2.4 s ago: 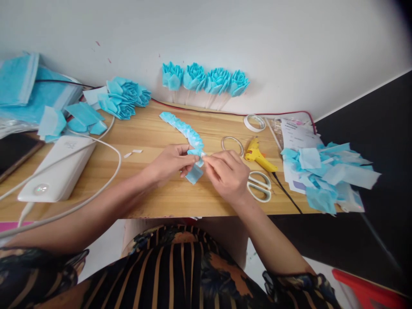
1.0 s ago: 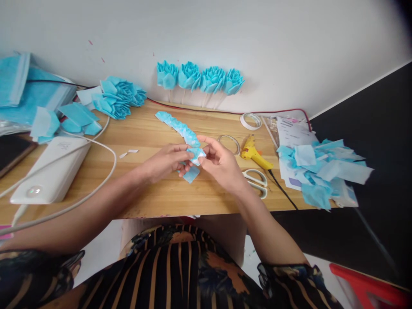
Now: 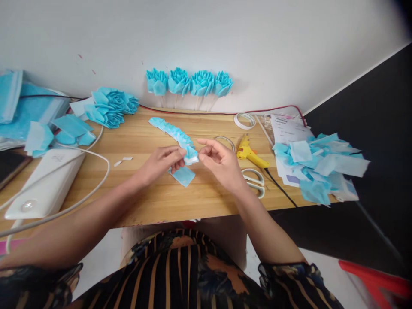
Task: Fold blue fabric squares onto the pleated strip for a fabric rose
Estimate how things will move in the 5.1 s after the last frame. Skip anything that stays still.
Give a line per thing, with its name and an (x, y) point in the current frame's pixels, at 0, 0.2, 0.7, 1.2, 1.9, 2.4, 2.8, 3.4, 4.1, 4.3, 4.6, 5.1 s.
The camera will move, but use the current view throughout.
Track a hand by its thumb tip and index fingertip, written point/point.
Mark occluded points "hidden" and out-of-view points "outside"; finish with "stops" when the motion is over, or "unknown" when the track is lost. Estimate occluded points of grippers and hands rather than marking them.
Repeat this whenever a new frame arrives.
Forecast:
folded blue fabric petal: (191, 156) (189, 159) (185, 159) (181, 152) (176, 143) (178, 146) (178, 146) (175, 146) (173, 144) (175, 144) (177, 147) (180, 150)
white-handled scissors: (249, 180) (249, 180) (240, 178) (241, 175) (201, 164) (199, 164) (197, 162) (197, 163) (223, 169) (231, 180) (225, 178) (221, 176)
left hand: (189, 151)/(183, 165) (193, 157)/(193, 156) (189, 157)/(183, 159) (188, 153)/(181, 156) (184, 144)/(181, 150) (185, 145)/(183, 152) (185, 145)/(182, 153) (185, 147)/(180, 156) (183, 143)/(175, 153) (183, 144)/(175, 152) (185, 147)/(177, 153) (187, 150)/(180, 155)
right hand: (199, 156)/(196, 143) (196, 158)/(192, 144) (252, 183)/(246, 172) (234, 184)/(235, 163) (194, 182)/(194, 153) (190, 176)/(192, 151) (193, 171)/(196, 148) (193, 170)/(194, 148) (225, 176)/(220, 155) (240, 188)/(231, 172) (227, 175)/(220, 172) (213, 174)/(210, 168)

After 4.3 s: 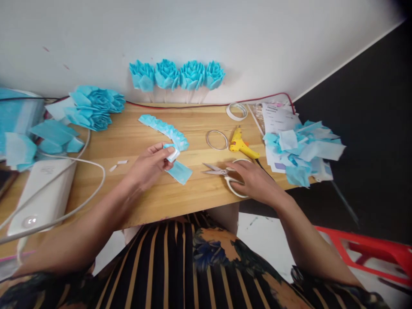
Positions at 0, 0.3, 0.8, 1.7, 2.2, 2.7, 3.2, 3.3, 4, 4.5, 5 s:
folded blue fabric petal: (171, 152) (172, 154) (176, 156) (186, 149) (189, 157) (247, 159) (211, 157) stops
white-handled scissors: (225, 173) (220, 172) (217, 171) (224, 174) (224, 174) (224, 174) (224, 174) (224, 174) (225, 174) (234, 179) (219, 185)
left hand: (179, 149)/(171, 156) (182, 152)/(173, 156) (183, 153)/(176, 157) (186, 157)/(181, 161) (186, 164)/(181, 167) (191, 166)/(188, 170) (196, 174)/(194, 179) (196, 175)/(193, 180) (199, 178)/(195, 185) (197, 185)/(196, 190) (201, 170)/(201, 160)
right hand: (234, 180)/(226, 166) (222, 170)/(215, 167) (209, 171)/(206, 165) (191, 151)/(188, 137) (194, 152)/(188, 139) (250, 155)/(244, 148) (217, 156)/(217, 146) (215, 154)/(213, 145) (232, 182)/(226, 165) (232, 187)/(227, 168) (223, 189)/(212, 174)

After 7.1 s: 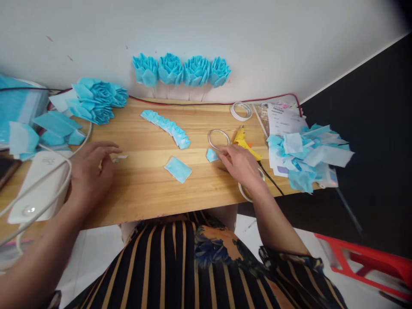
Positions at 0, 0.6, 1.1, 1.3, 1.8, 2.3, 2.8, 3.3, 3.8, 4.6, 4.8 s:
folded blue fabric petal: (212, 155) (210, 158) (211, 155) (206, 153) (182, 140) (179, 144) (183, 145) (185, 148) (183, 145) (178, 145) (179, 145)
left hand: (111, 156)/(120, 155) (158, 141)/(166, 145) (169, 141)/(169, 140) (171, 140)/(168, 139) (166, 129)/(174, 148) (169, 138)/(173, 146) (176, 145)/(174, 149) (179, 146)/(176, 150) (179, 148)/(176, 152) stops
right hand: (221, 155)/(220, 153) (213, 147)/(211, 151) (215, 149)/(212, 152) (210, 146)/(208, 150) (193, 138)/(194, 137) (190, 143)/(190, 143) (192, 140)/(191, 139) (188, 143)/(184, 131) (191, 139)/(188, 130) (183, 145)/(182, 151) (182, 146)/(182, 150)

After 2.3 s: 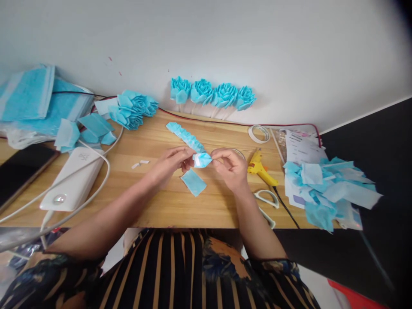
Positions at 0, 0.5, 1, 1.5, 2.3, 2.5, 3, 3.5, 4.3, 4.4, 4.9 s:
left hand: (194, 153)/(196, 160) (199, 161)/(195, 163) (202, 162)/(196, 165) (200, 164)/(196, 166) (197, 163)/(196, 167) (197, 164)/(196, 167) (199, 162)/(196, 166) (199, 157)/(193, 162) (204, 165)/(195, 166) stops
right hand: (212, 160)/(212, 160) (214, 158)/(213, 157) (209, 159)/(207, 148) (213, 156)/(211, 148) (203, 161)/(202, 166) (203, 161)/(201, 165) (206, 163)/(203, 164) (204, 163)/(205, 141) (200, 163)/(203, 143) (200, 163)/(202, 143) (207, 157)/(208, 144)

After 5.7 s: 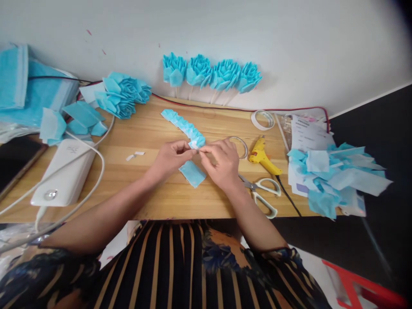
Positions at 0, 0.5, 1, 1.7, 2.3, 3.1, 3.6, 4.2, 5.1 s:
folded blue fabric petal: (196, 143) (197, 144) (196, 145) (196, 145) (196, 146) (197, 147) (198, 147) (201, 150) (206, 153)
right hand: (202, 151)/(200, 153) (202, 150)/(199, 152) (201, 151)/(198, 154) (200, 151)/(197, 155) (203, 151)/(198, 155) (201, 152)/(200, 157) (203, 152)/(201, 158) (213, 146)/(213, 135) (200, 155)/(200, 133)

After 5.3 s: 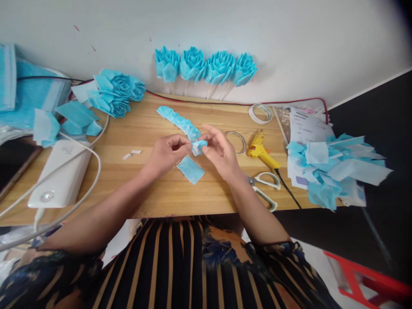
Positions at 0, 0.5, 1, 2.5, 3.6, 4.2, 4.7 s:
right hand: (202, 147)/(201, 128) (198, 148)/(198, 155) (199, 149)/(199, 157) (194, 150)/(200, 124) (197, 149)/(199, 128) (201, 146)/(201, 152) (199, 151)/(200, 155)

